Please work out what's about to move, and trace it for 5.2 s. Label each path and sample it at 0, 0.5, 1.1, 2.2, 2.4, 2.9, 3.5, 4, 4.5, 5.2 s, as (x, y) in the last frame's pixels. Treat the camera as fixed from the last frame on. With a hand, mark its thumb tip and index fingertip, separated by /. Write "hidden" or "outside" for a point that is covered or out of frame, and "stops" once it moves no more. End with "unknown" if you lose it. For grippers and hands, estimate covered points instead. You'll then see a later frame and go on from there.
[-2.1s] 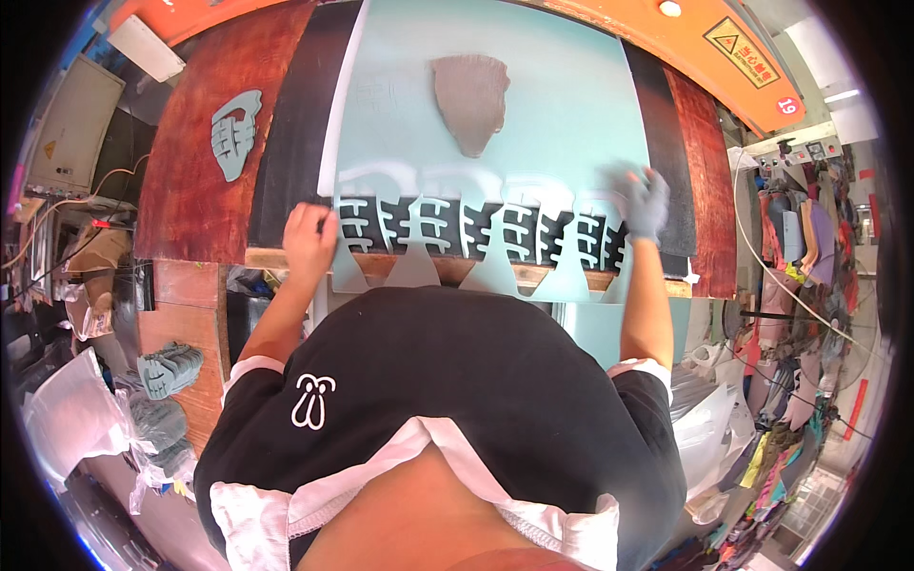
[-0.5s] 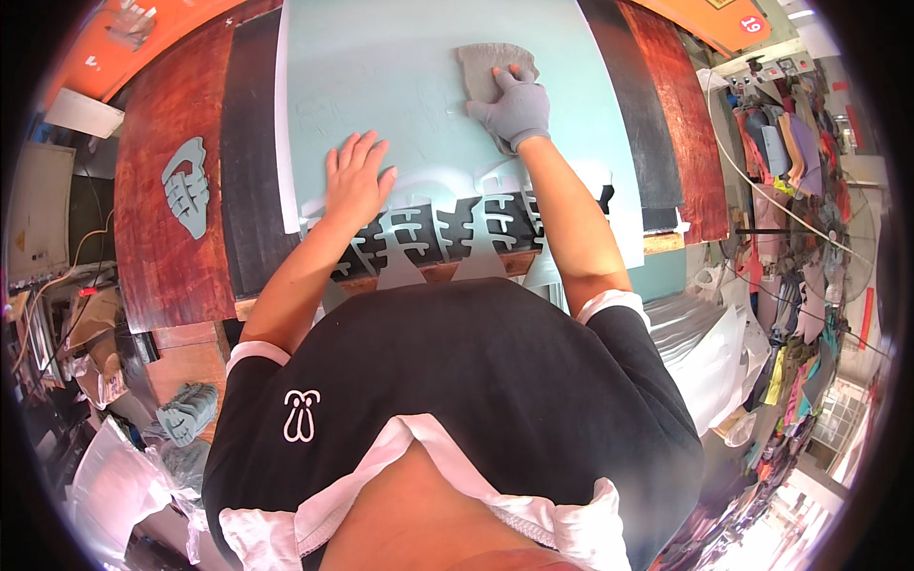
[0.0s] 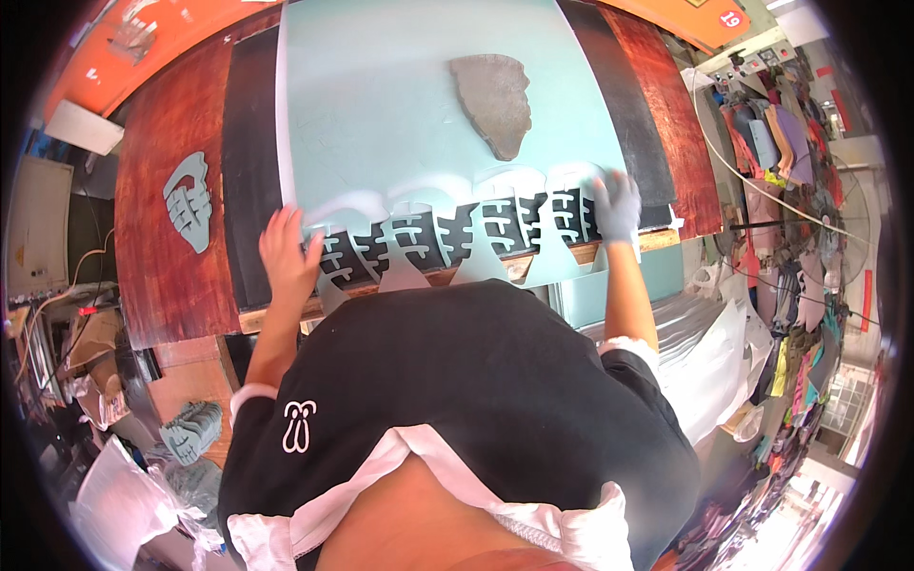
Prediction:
grey-brown shield-shaped cutting die: (493, 101) (493, 101) (493, 101) (493, 101) (493, 101) (493, 101) (498, 242) (576, 253) (588, 288) (597, 346)
red wooden sliding table with black mat: (428, 150) (452, 178) (461, 214) (488, 278) (495, 324) (508, 393) (528, 425) (528, 425) (528, 425) (508, 379)
left hand: (317, 235)/(298, 210) (307, 259)/(301, 263) (308, 266)/(303, 282) (318, 286)/(310, 304) (346, 351)/(339, 368) (396, 444)/(393, 453) (515, 405)/(513, 386) (519, 408)/(517, 390) (518, 406)/(517, 388) (438, 454)/(426, 448)
right hand: (595, 182)/(611, 173) (616, 215)/(631, 211) (668, 114)/(657, 113) (622, 210)/(619, 212) (631, 267)/(630, 264) (596, 340)/(619, 312) (516, 375)/(542, 330) (579, 347)/(599, 307) (573, 343)/(599, 308) (642, 372)/(650, 364)

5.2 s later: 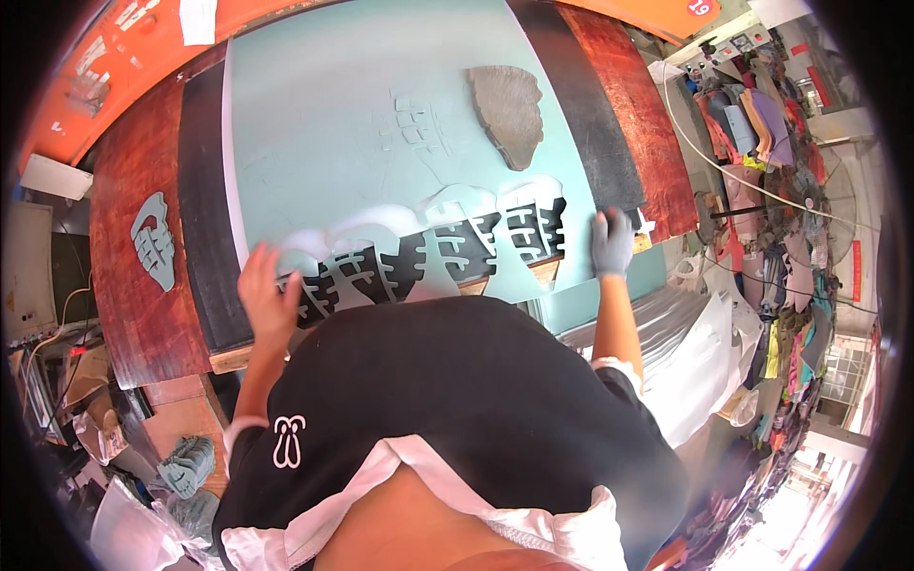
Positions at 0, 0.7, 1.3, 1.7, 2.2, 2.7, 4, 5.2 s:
grey-brown shield-shaped cutting die: (507, 111) (507, 111) (507, 111) (507, 111) (507, 111) (507, 92) (613, 148) (613, 148)
large teal sheet with cut-outs: (403, 154) (403, 154) (403, 154) (403, 154) (403, 154) (403, 154) (396, 159) (375, 152)
red wooden sliding table with black mat: (394, 168) (408, 201) (431, 234) (423, 222) (406, 196) (385, 167) (376, 181) (376, 181)
left hand: (297, 274)/(279, 253) (266, 304)/(265, 321) (260, 297)/(258, 311) (250, 292)/(249, 306) (270, 305)/(265, 322) (279, 308)/(277, 329) (256, 229)/(256, 240) (280, 204)/(297, 195)
right hand: (596, 212)/(607, 209) (596, 192)/(602, 183) (582, 190)/(581, 191) (569, 190)/(569, 193) (592, 202)/(595, 206) (501, 131)/(534, 100) (534, 160)/(548, 133) (352, 61)/(348, 79)

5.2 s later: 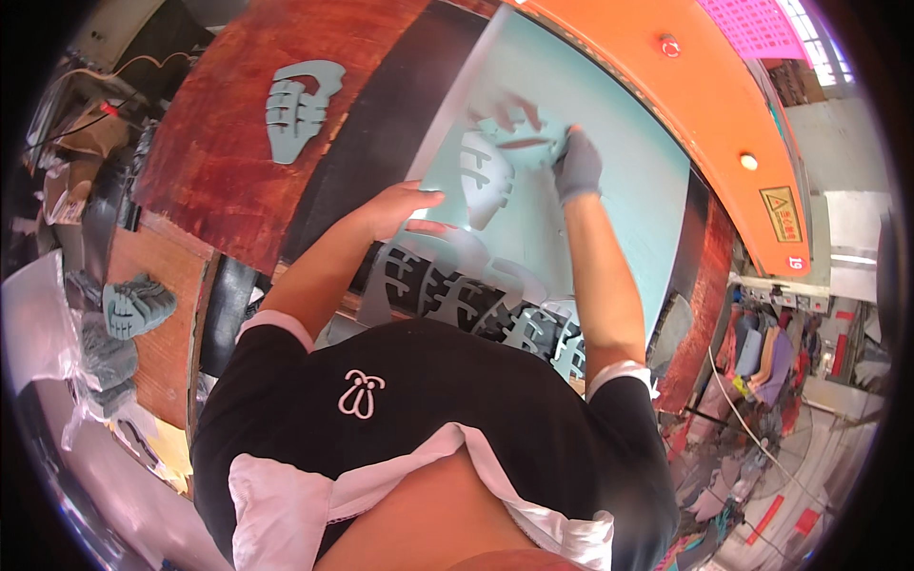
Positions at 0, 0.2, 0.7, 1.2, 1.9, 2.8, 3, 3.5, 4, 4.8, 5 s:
large teal sheet with cut-outs: (536, 214) (537, 213) (543, 224) (549, 236) (538, 267) (543, 273) (545, 278) (552, 265) (558, 265) (556, 251) (554, 254)
bunch of slotted teal cut-out pieces: (514, 126) (569, 111) (591, 140) (555, 182) (540, 210) (615, 156) (608, 146) (694, 177) (589, 262) (644, 184) (636, 177)
left hand: (443, 195)/(455, 193) (441, 201)/(453, 199) (433, 194)/(433, 172) (508, 240)/(497, 257) (497, 281)/(502, 289) (502, 265)/(510, 268) (505, 263)/(512, 266) (484, 281)/(495, 283) (538, 300)/(542, 292) stops
right hand: (574, 128)/(558, 136) (626, 88)/(618, 89) (607, 168)/(605, 165) (548, 216)/(545, 217) (538, 250)/(529, 244) (668, 137)/(652, 138) (670, 117)/(667, 120) (715, 193)/(710, 186) (568, 308)/(575, 290) (691, 158)/(679, 161) (686, 148)/(678, 150)

